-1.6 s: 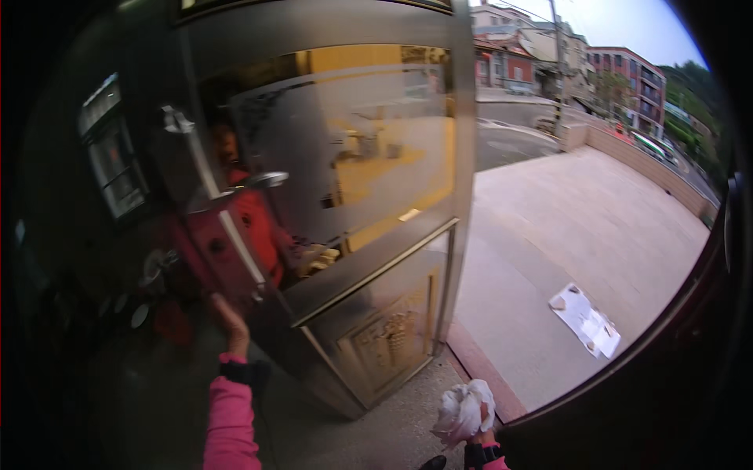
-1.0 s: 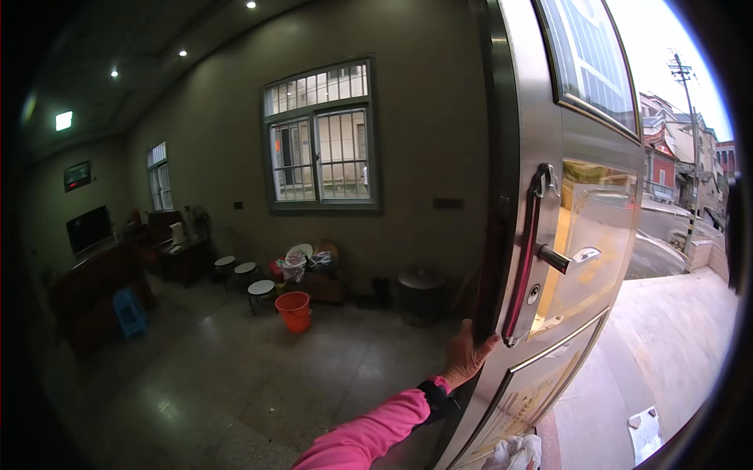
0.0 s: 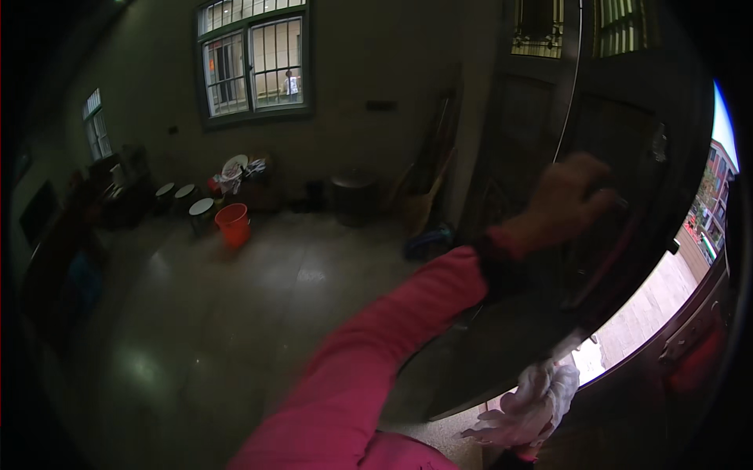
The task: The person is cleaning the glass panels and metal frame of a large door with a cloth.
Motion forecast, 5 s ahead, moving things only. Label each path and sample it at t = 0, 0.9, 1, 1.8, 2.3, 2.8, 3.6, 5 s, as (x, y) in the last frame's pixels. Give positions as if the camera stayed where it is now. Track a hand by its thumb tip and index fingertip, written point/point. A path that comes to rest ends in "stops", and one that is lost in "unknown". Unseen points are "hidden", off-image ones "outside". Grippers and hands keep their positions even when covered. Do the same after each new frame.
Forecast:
white cleaning cloth: (529, 405) (528, 436) (531, 436) (529, 400) (546, 396) (611, 379) (722, 174) (711, 138)
steel door leaf with glass panels: (624, 188) (608, 171) (608, 173) (596, 185) (615, 181) (618, 184) stops
left hand: (604, 205)/(605, 170) (649, 252)/(658, 227) (650, 251)/(659, 228) (644, 235)/(648, 223) (652, 244)/(640, 228) (659, 248)/(648, 247) (664, 240)/(652, 241) (626, 221)/(636, 188)
right hand: (541, 377)/(546, 379) (537, 425)/(541, 430) (538, 425)/(542, 429) (550, 401)/(547, 385) (558, 388)/(564, 381) (640, 375)/(639, 363) unknown

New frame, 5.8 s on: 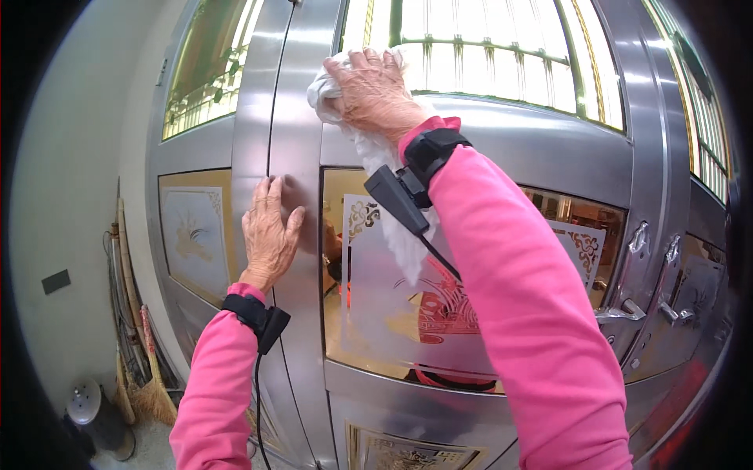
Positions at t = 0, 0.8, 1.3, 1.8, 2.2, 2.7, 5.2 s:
white cleaning cloth: (367, 143) (514, 356) hidden (696, 353) (705, 336) (716, 317) (715, 314)
left hand: (299, 213)/(279, 179) (515, 396)/(482, 295) unknown
right hand: (331, 100)/(334, 59) (528, 348)/(535, 301) unknown

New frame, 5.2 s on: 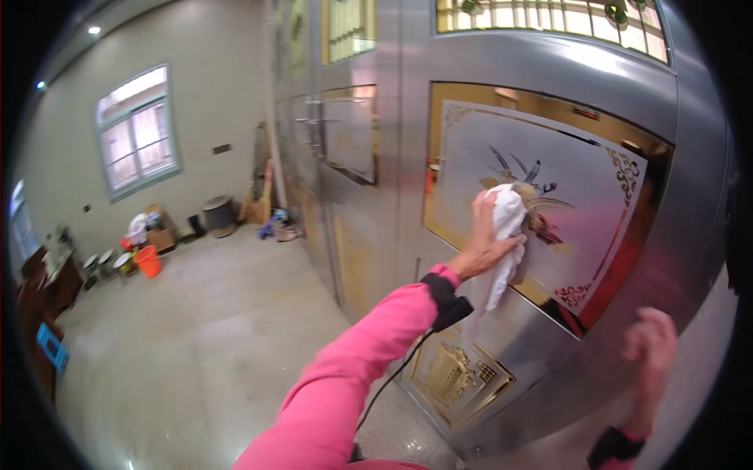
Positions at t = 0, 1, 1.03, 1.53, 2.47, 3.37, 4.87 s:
white cleaning cloth: (507, 226) (607, 11) (605, 9) (414, 16) outside (397, 126) (512, 88)
left hand: (516, 237)/(497, 188) (429, 159)/(414, 126) (434, 156)/(420, 125) (433, 162)/(423, 135) (446, 184)/(434, 141) (438, 186)/(433, 153) (418, 169)/(414, 142)
right hand: (646, 336)/(647, 313) (607, 48)/(615, 12) (602, 47)/(612, 12) (428, 23)/(416, 8) outside (410, 133)/(405, 128) (519, 91)/(526, 71)

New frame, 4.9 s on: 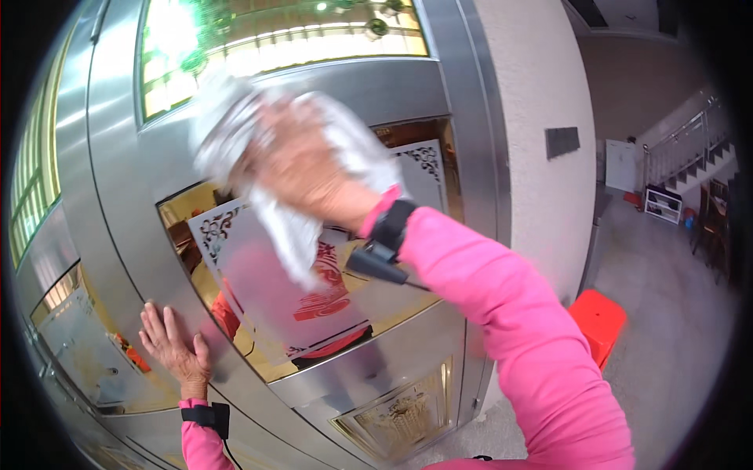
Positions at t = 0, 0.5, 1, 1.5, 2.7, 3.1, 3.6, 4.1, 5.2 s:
white cleaning cloth: (253, 159) (452, 98) (240, 201) (374, 148) (402, 308) (411, 157) (180, 159) (394, 86) (310, 119)
left hand: (193, 333)/(165, 307) (189, 331)/(163, 307) (191, 328)/(165, 304) (191, 332)/(163, 308) (190, 317)/(166, 293) (198, 339)/(172, 313) (202, 329)/(177, 305) unknown
right hand: (264, 158)/(264, 130) (446, 86)/(453, 76) (249, 213)/(249, 189) (375, 155)/(379, 126) (421, 318)/(424, 315) (414, 157)/(417, 133) (172, 119)/(181, 98) (394, 60)/(404, 53) (314, 124)/(327, 82)

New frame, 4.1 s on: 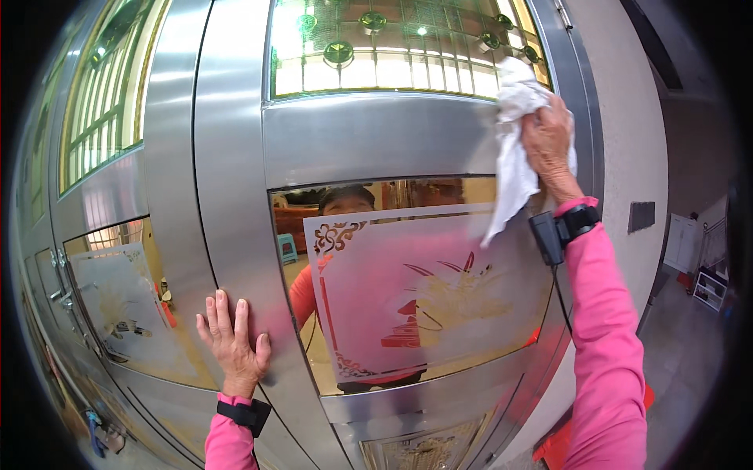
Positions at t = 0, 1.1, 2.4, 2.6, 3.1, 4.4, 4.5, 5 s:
white cleaning cloth: (515, 135) (440, 148) (456, 125) (570, 141) (334, 289) (343, 312) (353, 312) (539, 288)
right hand: (520, 109)/(528, 104) (444, 155)/(462, 116) (449, 111)/(451, 101) (563, 137)/(572, 134) (348, 311)/(353, 285) (354, 328)/(351, 304) (364, 330)/(360, 307) (534, 295)/(541, 288)

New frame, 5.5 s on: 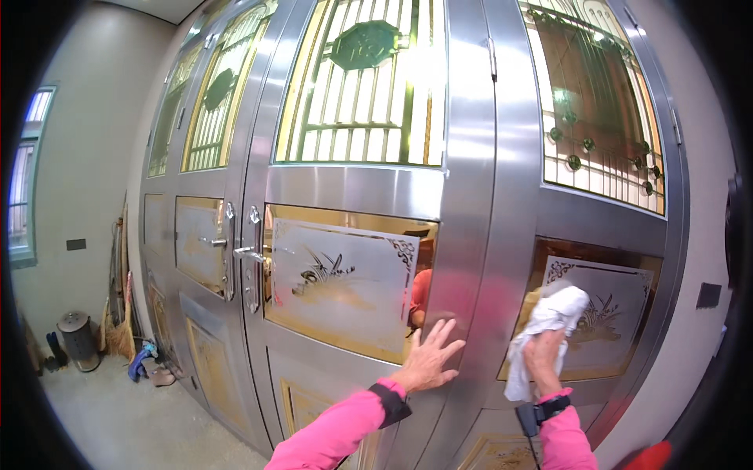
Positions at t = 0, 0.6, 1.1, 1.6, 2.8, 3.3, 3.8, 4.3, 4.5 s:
white cleaning cloth: (547, 323) (519, 320) (521, 322) (438, 237) (331, 125) (410, 146) (386, 161) (299, 198) (381, 184)
left hand: (451, 373)/(459, 339) (345, 328)/(342, 292) (304, 287)/(295, 256) (309, 288)/(305, 260) stops
right hand: (533, 337)/(548, 320) (501, 332)/(520, 309) (506, 329)/(522, 309) (427, 248)/(437, 225) (323, 136)/(334, 119) (406, 142)/(416, 127) (378, 172)/(388, 160) (310, 195)/(318, 188) (387, 175)/(396, 160)

